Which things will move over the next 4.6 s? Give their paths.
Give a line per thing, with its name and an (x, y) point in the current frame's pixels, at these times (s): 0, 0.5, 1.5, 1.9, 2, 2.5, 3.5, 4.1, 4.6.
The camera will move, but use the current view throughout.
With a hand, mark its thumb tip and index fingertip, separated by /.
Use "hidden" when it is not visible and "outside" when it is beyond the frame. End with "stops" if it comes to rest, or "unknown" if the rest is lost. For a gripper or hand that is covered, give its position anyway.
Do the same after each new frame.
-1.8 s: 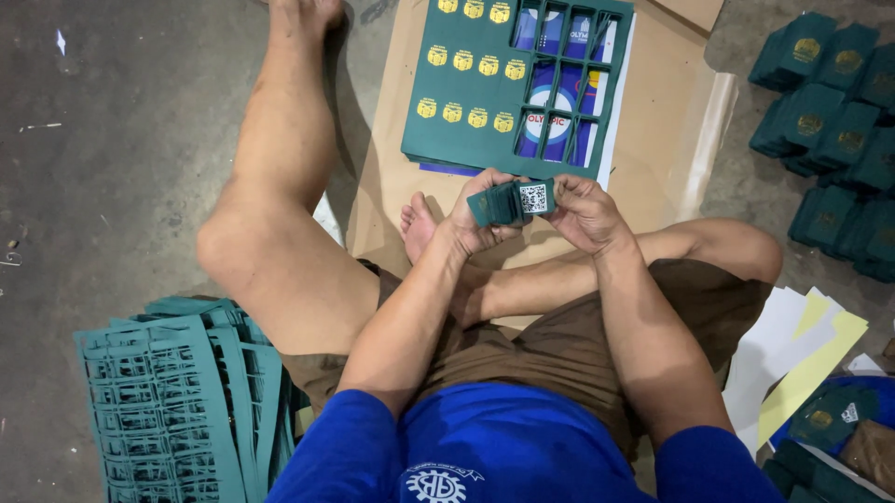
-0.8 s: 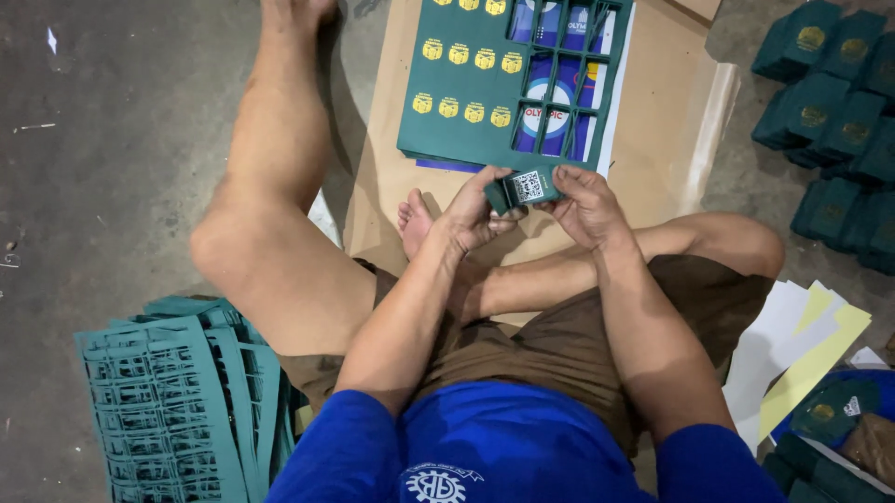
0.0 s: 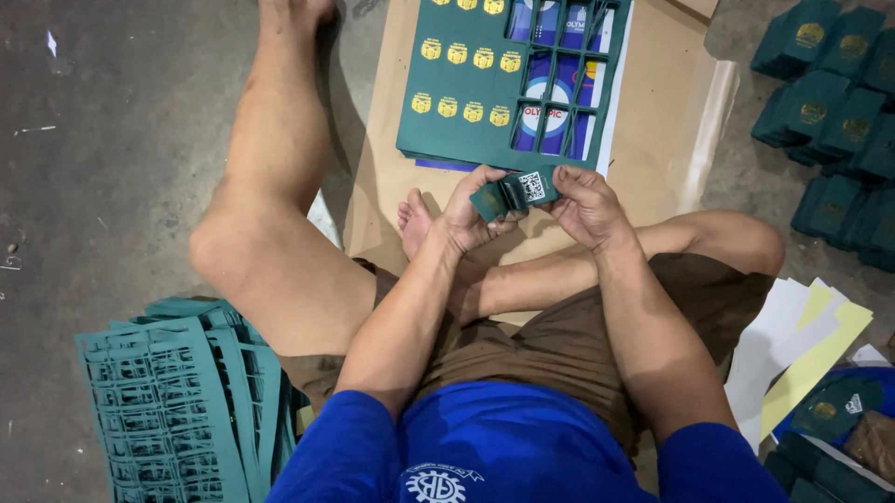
right hand: (562, 172)/(548, 177) (561, 172)/(549, 181) (561, 173)/(548, 183) (555, 176)/(543, 180) (555, 175)/(545, 180) (555, 176)/(546, 182) (547, 179)/(538, 170) (537, 197)/(533, 155) (541, 192)/(538, 144)

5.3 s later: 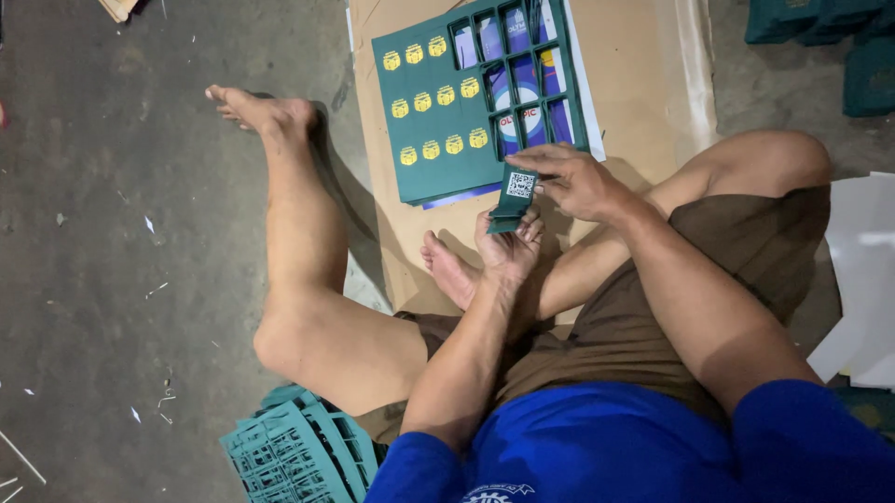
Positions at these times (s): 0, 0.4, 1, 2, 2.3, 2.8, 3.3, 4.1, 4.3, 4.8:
stack of green QR-code tags: (515, 196) (516, 196) (513, 190) (513, 204) (511, 198) (495, 188) (521, 180) (527, 171) (540, 158) outside
left hand: (494, 204)/(514, 203) (495, 202)/(515, 202) (487, 194)/(506, 192) (495, 187)/(523, 184) (491, 183)/(514, 180) (488, 172)/(483, 158) (541, 215)/(504, 152) (550, 217)/(535, 176) (570, 229)/(490, 144) (537, 208)/(523, 194)
right hand: (540, 188)/(508, 160) (540, 189)/(508, 158) (536, 196)/(508, 165) (545, 171)/(536, 178) (543, 167)/(534, 175) (499, 195)/(498, 191) (527, 185)/(521, 176) (538, 195)/(531, 176) (554, 189)/(567, 176) (877, 41)/outside

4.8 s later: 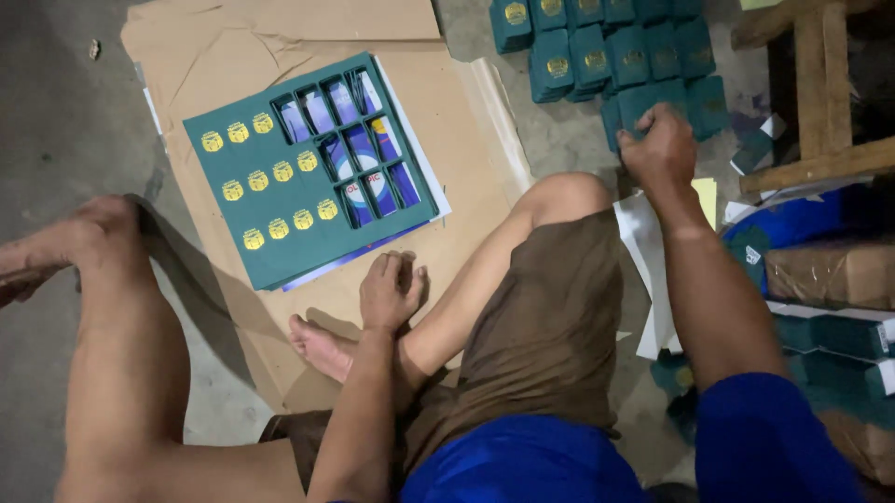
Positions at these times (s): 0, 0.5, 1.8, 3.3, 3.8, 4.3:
stack of green QR-code tags: (639, 112) (627, 113) (608, 145) stops
stack of green die-cut sheets with yellow logos: (310, 168) (310, 168) (310, 168) (336, 176) stops
left hand: (420, 271)/(406, 261) (417, 274)/(409, 262) (308, 243)/(295, 237) (268, 246)/(273, 267) (266, 209)/(260, 214) (304, 186)/(302, 190)
right hand: (618, 133)/(644, 125) (619, 134)/(636, 119) (532, 170)/(534, 144) (441, 187)/(445, 176) (423, 164)/(425, 147) (348, 193)/(366, 172)

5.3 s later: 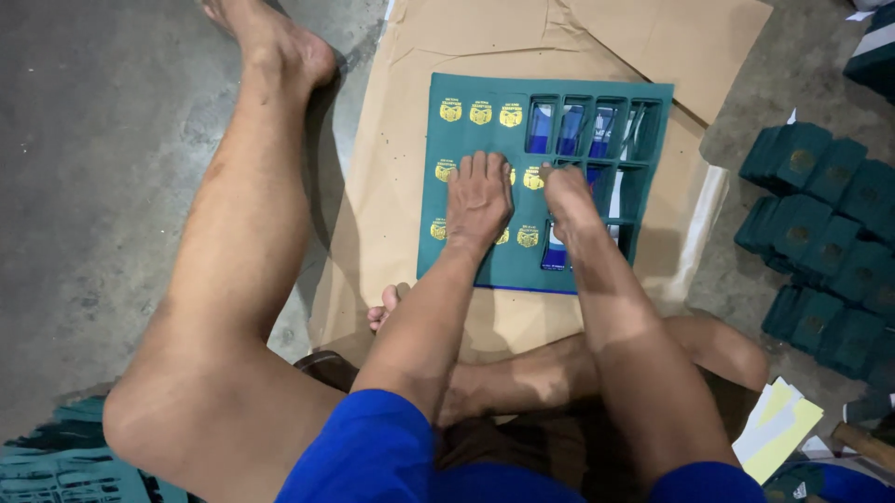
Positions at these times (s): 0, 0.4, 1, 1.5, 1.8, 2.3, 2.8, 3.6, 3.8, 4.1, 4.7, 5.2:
stack of green QR-code tags: (533, 179) (533, 179) (540, 182) (559, 182) (560, 191) (563, 188) (543, 185) (563, 184) (567, 176) (560, 170) (563, 187) (677, 147)
left hand: (509, 167)/(501, 166) (509, 176)/(515, 135) (504, 174)/(514, 134) (537, 180)/(521, 155) (528, 193)/(514, 156) (526, 200)/(520, 153) (512, 190)/(498, 161) (528, 203)/(528, 179) (532, 193)/(528, 161) (533, 182)/(524, 167) (531, 194)/(513, 143) (523, 225)/(524, 150)
right hand: (542, 167)/(543, 174) (545, 156)/(535, 171) (550, 161)/(540, 166) (549, 163)/(533, 173) (546, 163)/(527, 181) (546, 156)/(526, 167) (536, 157)/(524, 171) (548, 152)/(530, 161) (550, 147)/(530, 156) (533, 171)/(524, 176) (531, 206)/(543, 165) (609, 145)/(615, 131)

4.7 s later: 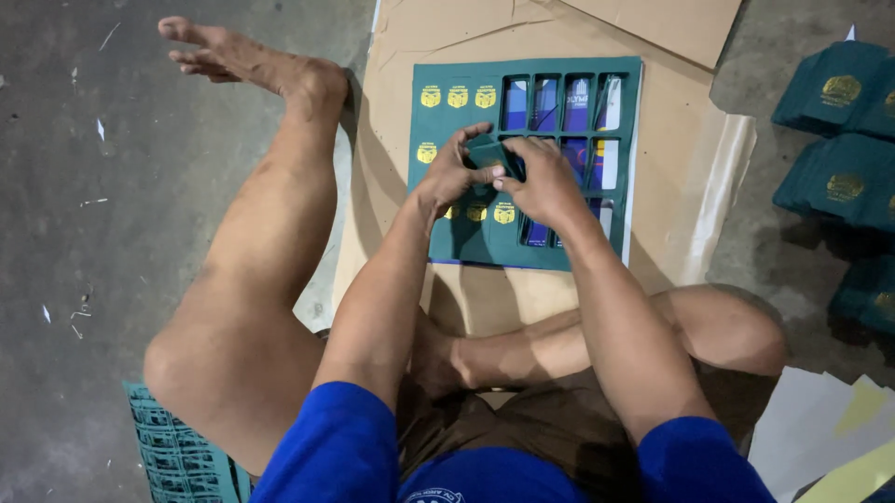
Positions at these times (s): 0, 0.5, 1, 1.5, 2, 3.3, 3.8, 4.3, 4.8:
stack of green QR-code tags: (488, 156) (580, 97) (575, 147) (466, 283) (459, 281) (495, 259) (481, 262) stops
left hand: (504, 172)/(489, 125) (503, 204)/(494, 130) (484, 170)/(473, 146) (444, 246)/(455, 221) (431, 237)/(469, 223) (477, 263)/(471, 225) (490, 273)/(463, 211) (485, 265)/(451, 209) (485, 263)/(453, 208)
right hand: (497, 182)/(505, 141) (567, 110)/(573, 96) (570, 161)/(575, 127) (473, 311)/(476, 282) (475, 328)/(464, 311) (508, 270)/(515, 255) (529, 243)/(502, 210) (517, 206)/(495, 194) (506, 206)/(492, 197)

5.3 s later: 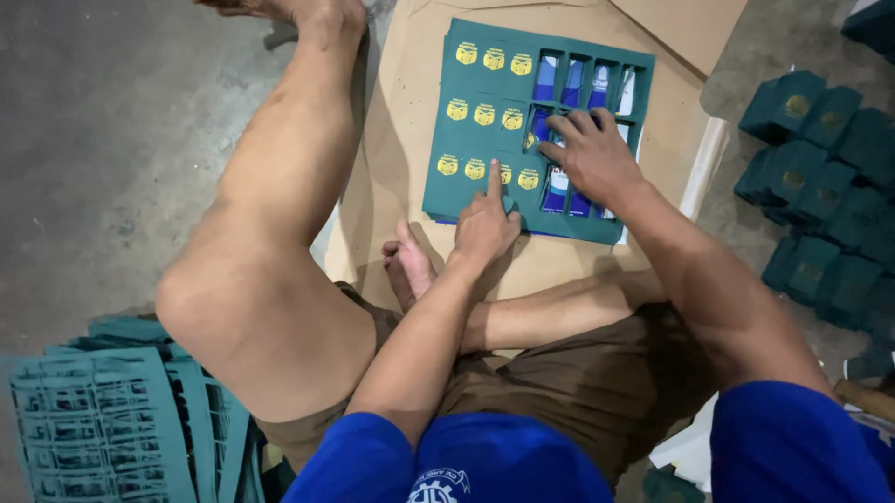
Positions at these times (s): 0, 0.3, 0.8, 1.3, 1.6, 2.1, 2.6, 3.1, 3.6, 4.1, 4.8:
stack of green QR-code tags: hidden hidden hidden hidden hidden hidden hidden (551, 172) (569, 186) (563, 198) (590, 199)
single green tag with yellow logo: (531, 140) (531, 143) (533, 140) (534, 135) (534, 135) (534, 135) (549, 131) (585, 117) (660, 142) (747, 132) (747, 132)
left hand: (513, 214)/(488, 158) (511, 215)/(486, 159) (513, 216)/(488, 158) (513, 212)/(485, 156) (513, 211)/(486, 160) (556, 168)/(528, 141) (566, 185)/(526, 138) (565, 180)/(538, 133) (574, 192)/(558, 165) (577, 211)/(561, 175) (606, 215)/(587, 172)
right hand: (564, 160)/(543, 149) (553, 159)/(534, 144) (554, 163)/(530, 150) (579, 142)/(550, 115) (626, 157)/(640, 139) (619, 161)/(642, 151) (629, 153)/(647, 151) (638, 143)/(636, 145) (671, 114)/(644, 126) (659, 125)/(644, 136) (650, 141)/(637, 129)

